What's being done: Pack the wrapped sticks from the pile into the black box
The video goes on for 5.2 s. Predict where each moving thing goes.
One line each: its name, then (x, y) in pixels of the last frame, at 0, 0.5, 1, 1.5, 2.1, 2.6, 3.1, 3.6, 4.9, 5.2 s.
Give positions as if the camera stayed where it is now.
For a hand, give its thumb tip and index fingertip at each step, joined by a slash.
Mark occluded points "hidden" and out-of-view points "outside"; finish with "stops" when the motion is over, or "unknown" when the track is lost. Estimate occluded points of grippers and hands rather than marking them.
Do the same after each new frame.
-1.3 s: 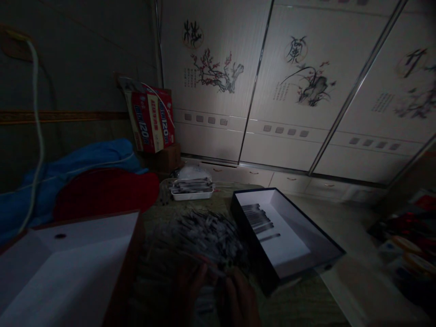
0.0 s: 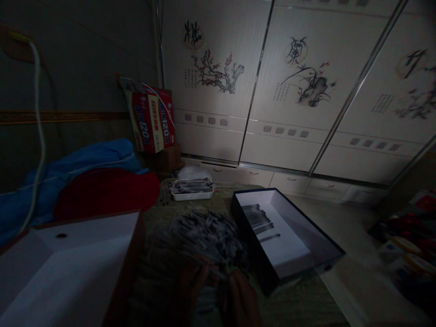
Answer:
wrapped stick with dark tip: (216, 271) (216, 271) (227, 263) (232, 256) (230, 254) (221, 261) (214, 271) (213, 270) (212, 271) (259, 245)
left hand: (205, 267)/(207, 269) (208, 265)/(209, 268) (215, 261)/(218, 254) (209, 235)/(214, 235) (211, 248)/(215, 243) (205, 243)/(202, 238) (197, 246)/(196, 245) (198, 245)/(198, 246) (203, 249)/(209, 252) (197, 248)/(202, 242)
right hand: (226, 291)/(226, 281) (226, 291)/(225, 282) (237, 281)/(232, 268) (237, 278)/(234, 266) (235, 277)/(232, 265) (234, 287)/(232, 274) (225, 290)/(219, 288) (225, 291)/(220, 288) (223, 282)/(219, 300) (268, 255)/(256, 255)

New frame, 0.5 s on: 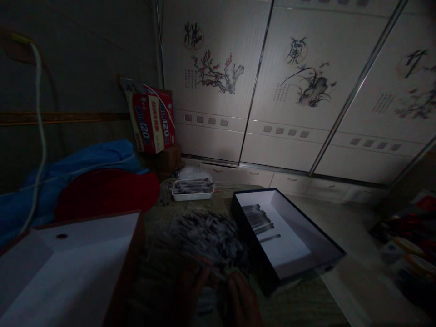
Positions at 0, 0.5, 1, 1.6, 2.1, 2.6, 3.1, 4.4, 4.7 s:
wrapped stick with dark tip: (217, 272) (228, 264) (232, 257) (230, 255) (221, 262) (214, 272) (214, 271) (213, 272) (259, 246)
left hand: (209, 266)/(209, 269) (216, 261)/(218, 254) (210, 236)/(214, 235) (212, 248)/(216, 244) (205, 244)/(203, 239) (197, 247)/(196, 246) (199, 246)/(198, 246) (204, 250)/(210, 253) (197, 248)/(202, 243)
right hand: (226, 292)/(226, 283) (237, 282)/(232, 269) (237, 279)/(235, 267) (236, 278)/(233, 266) (234, 288)/(232, 274) (225, 291)/(220, 289) (225, 292)/(220, 289) (223, 283)/(220, 301) (268, 256)/(257, 256)

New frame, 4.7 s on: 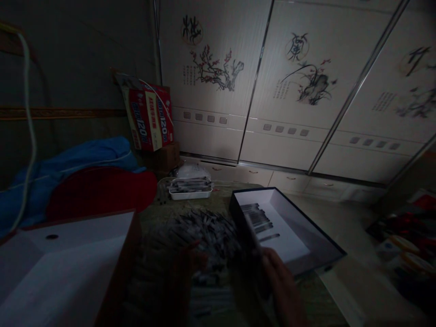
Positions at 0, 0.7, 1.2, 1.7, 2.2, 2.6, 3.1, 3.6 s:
wrapped stick with dark tip: (258, 247) (274, 238) (273, 232) hidden hidden hidden hidden hidden
left hand: (194, 250)/(199, 244) (196, 252)/(199, 251) (197, 252)/(199, 253) (195, 251)/(198, 252) (185, 251)/(189, 249) (182, 253)/(186, 250) (185, 270)/(188, 265) (209, 285)/(215, 275)
right hand: (267, 257)/(255, 257) (282, 250)/(279, 252) (289, 236)/(285, 238) unknown

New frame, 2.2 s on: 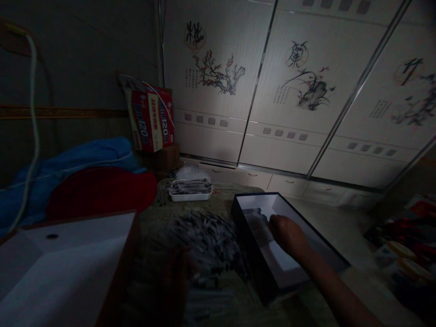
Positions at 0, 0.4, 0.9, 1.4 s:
left hand: (186, 252)/(189, 251) (183, 254)/(187, 252) (186, 272)/(189, 267) (209, 287)/(215, 277)

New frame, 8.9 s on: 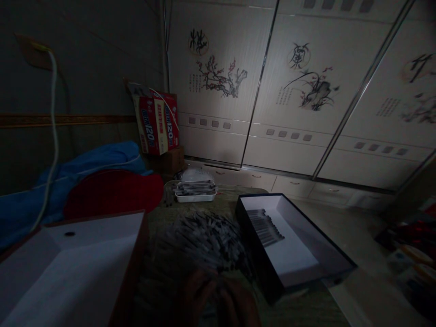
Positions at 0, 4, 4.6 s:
wrapped stick with dark tip: (218, 283) (273, 238) (269, 239)
left hand: (212, 279)/(212, 273) (192, 252)/(192, 245) (187, 252)/(194, 255)
right hand: (226, 294)/(223, 280) (287, 236)/(284, 240) (271, 244)/(274, 241)

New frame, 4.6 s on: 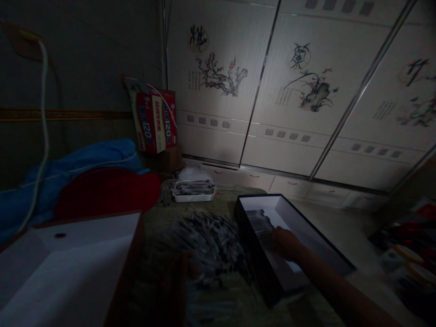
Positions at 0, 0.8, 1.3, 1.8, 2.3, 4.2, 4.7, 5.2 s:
thin dark stick: hidden hidden hidden hidden hidden hidden (217, 268) (203, 267)
left hand: (184, 255)/(192, 258) (192, 262)/(194, 261) (202, 267)/(203, 252) (194, 259)/(194, 252) (184, 256)/(188, 256) (186, 253)/(184, 257) (200, 260)/(198, 261) (195, 256)/(193, 258)
right hand: (270, 245)/(272, 242) (219, 256)/(215, 252) (231, 260)/(226, 260) (236, 252)/(230, 255) (233, 246)/(223, 244) unknown

